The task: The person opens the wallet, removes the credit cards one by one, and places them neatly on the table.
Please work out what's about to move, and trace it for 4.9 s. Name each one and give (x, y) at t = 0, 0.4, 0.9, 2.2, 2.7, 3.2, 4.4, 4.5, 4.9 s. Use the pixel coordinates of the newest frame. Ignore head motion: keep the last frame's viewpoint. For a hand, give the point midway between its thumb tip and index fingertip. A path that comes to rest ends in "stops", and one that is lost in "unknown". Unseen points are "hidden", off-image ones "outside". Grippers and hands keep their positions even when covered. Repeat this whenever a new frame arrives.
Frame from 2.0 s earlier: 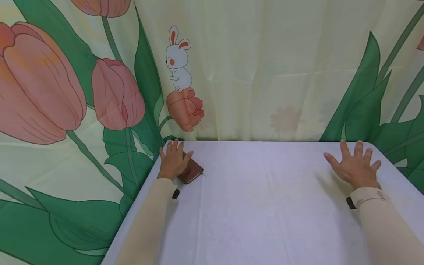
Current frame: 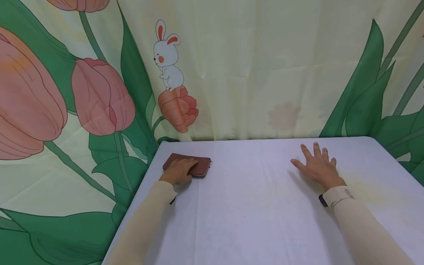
reddish-brown zip wallet: (187, 166) (192, 163) (215, 166) (257, 181) stops
left hand: (196, 169) (203, 164) (226, 165) (257, 182) (243, 188) stops
right hand: (301, 153) (294, 154) (280, 162) (275, 190) (283, 193) (289, 191) (288, 180) (286, 179) (277, 178)

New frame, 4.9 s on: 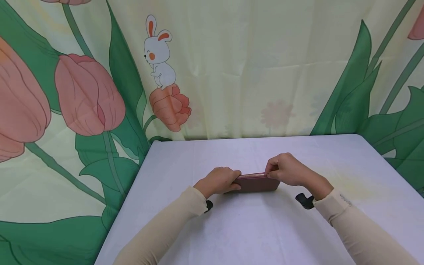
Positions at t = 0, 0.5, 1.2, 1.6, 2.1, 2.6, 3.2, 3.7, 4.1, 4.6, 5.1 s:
left hand: (240, 186) (240, 187) (241, 188) (241, 189) (243, 180) (241, 173) (232, 171) (223, 176) stops
right hand: (271, 177) (256, 178) (245, 180) (241, 180) (243, 172) (248, 178) (249, 178) (249, 177) (246, 175) (235, 178) (229, 183)

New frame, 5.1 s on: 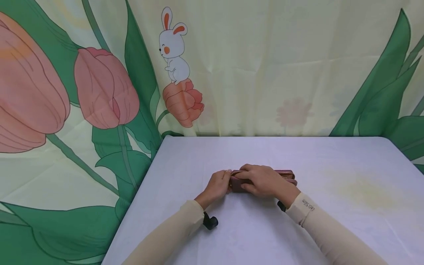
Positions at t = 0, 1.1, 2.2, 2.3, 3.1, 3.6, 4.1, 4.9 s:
left hand: (234, 177) (233, 174) (234, 185) (234, 184) (249, 169) (250, 171) (251, 174) (251, 175)
right hand: (241, 182) (242, 181) (247, 177) (254, 175) (265, 172) (268, 173) (269, 172) (265, 178)

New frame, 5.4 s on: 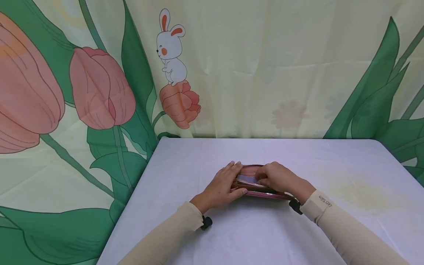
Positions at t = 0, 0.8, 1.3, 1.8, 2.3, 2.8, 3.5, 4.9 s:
white card with black stripe: (250, 180) (251, 176) (278, 150) (311, 149) (311, 162) stops
right hand: (261, 184) (263, 177) (293, 154) (322, 155) (323, 167) (325, 170) (316, 161) (267, 180)

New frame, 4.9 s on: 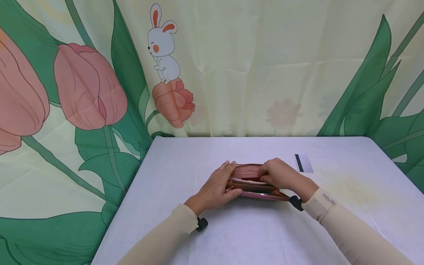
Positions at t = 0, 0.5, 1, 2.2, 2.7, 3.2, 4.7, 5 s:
red VIP card: (254, 180) (253, 180) (255, 182) (270, 160) (306, 153) (327, 158) (324, 163) (324, 163)
right hand: (262, 180) (261, 182) (264, 184) (279, 157) (314, 150) (337, 156) (329, 156) (317, 153)

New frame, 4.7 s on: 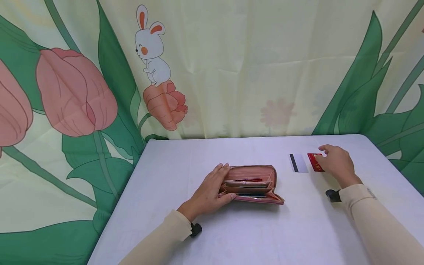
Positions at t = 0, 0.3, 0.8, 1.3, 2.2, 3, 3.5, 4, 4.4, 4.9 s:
red card with dark stripe: hidden hidden hidden hidden hidden (248, 181) (257, 168) (290, 160) (305, 172) (307, 183)
right hand: (324, 155) (311, 152) (276, 155) (258, 171) (255, 185) (255, 182) (269, 167) (302, 161) (317, 173) (319, 185)

